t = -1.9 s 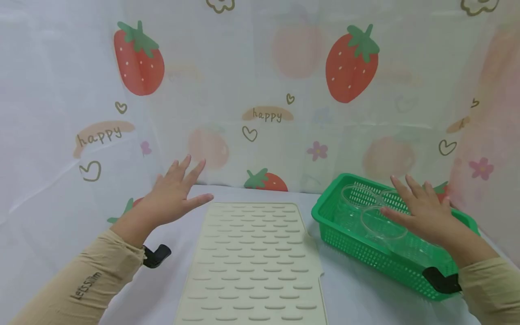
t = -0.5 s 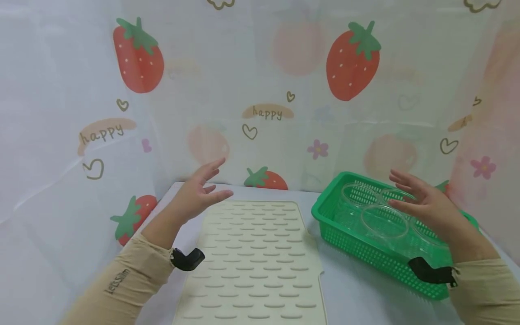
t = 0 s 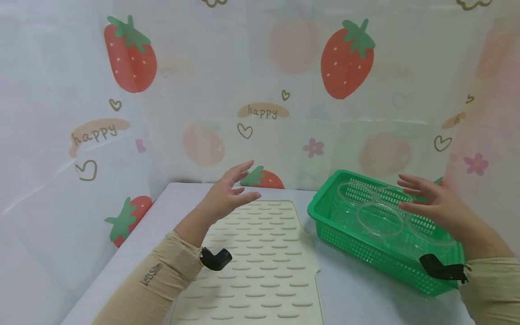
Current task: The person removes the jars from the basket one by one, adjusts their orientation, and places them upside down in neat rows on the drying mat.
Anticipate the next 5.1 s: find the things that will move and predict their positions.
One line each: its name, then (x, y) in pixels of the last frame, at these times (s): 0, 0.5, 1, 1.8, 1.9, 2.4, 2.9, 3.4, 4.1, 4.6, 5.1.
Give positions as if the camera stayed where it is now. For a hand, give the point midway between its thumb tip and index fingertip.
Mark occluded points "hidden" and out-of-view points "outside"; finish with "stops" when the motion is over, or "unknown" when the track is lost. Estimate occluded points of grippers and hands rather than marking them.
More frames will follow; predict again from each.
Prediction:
clear plastic jar: (377, 229) (377, 229) (377, 229) (377, 229) (377, 229) (368, 228) (363, 226) (358, 224) (352, 221) (352, 221) (346, 219)
left hand: (254, 177) (290, 182) (310, 196) (299, 196) (298, 196) (293, 197) (291, 199) stops
right hand: (385, 188) (393, 195) (387, 203) (385, 207) (384, 208) (377, 211) (367, 211) (359, 209) (350, 208) (349, 208) (345, 207)

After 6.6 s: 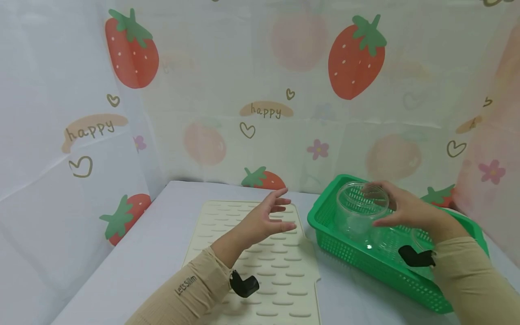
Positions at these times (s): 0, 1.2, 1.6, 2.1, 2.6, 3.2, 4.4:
clear plastic jar: (360, 210) (347, 192) (327, 192) (306, 196) (291, 205) (288, 204) (279, 204)
left hand: (287, 203) (273, 197) (262, 194) (251, 194) (246, 197) (255, 207) (251, 202)
right hand: (357, 201) (347, 183) (331, 185) (311, 189) (300, 198) (301, 197) (296, 200)

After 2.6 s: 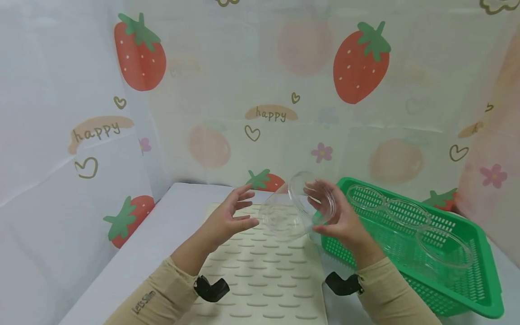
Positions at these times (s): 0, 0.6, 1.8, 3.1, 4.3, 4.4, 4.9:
clear plastic jar: (299, 207) (296, 206) (287, 206) (278, 219) (276, 227) (275, 227) (274, 216)
left hand: (253, 199) (262, 209) (258, 204) (256, 209) (262, 217) (262, 215) (254, 206)
right hand: (308, 201) (309, 199) (304, 202) (291, 200) (278, 224) (278, 222) (277, 215)

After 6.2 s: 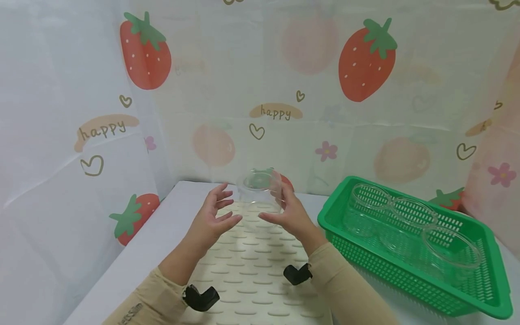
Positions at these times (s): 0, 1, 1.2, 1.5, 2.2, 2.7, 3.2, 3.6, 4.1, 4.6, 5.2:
clear plastic jar: (261, 199) (232, 199) (234, 200) (235, 205) stops
left hand: (234, 196) (219, 195) (219, 195) (219, 195) (220, 196) (224, 195) (229, 194) (242, 187) (269, 182) (299, 185) (326, 191)
right hand: (262, 193) (237, 195) (238, 196) (238, 201) (239, 198) (251, 183) (259, 176) (277, 171) (309, 172) (352, 176) (407, 188)

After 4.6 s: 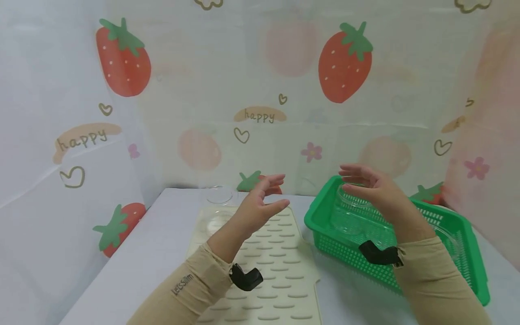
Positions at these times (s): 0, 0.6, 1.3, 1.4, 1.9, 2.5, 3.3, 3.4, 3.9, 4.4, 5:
clear plastic jar: (427, 250) (427, 250) (427, 250) (427, 250) (427, 250) (418, 250) (404, 246) (402, 246) (391, 244) (379, 239) (366, 234)
left hand: (282, 187) (309, 192) (316, 203) (316, 203) (313, 205) (310, 206) (305, 207) (304, 207) (302, 209) (299, 210) (297, 211)
right hand: (333, 176) (387, 185) (412, 204) (412, 206) (414, 217) (408, 226) (400, 227) (398, 228) (389, 228) (378, 225) (363, 221)

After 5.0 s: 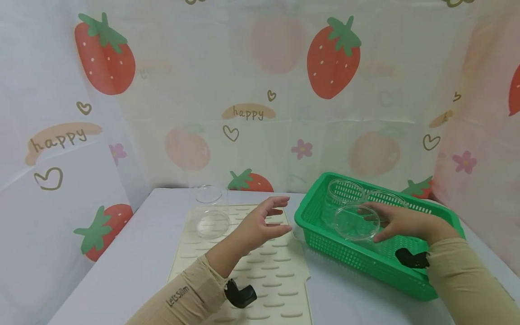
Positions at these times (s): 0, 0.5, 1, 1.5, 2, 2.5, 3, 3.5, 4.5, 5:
clear plastic jar: (356, 231) (346, 228) (345, 227) (345, 227) (347, 223) (351, 210) (354, 197) (345, 190) (290, 203) (277, 212)
left hand: (286, 209) (284, 209) (285, 210) (285, 210) (283, 210) (281, 208) (275, 205) (269, 202) (244, 206) (237, 211)
right hand: (353, 218) (345, 216) (345, 217) (345, 216) (346, 211) (353, 198) (355, 186) (345, 181) (294, 196) (282, 203)

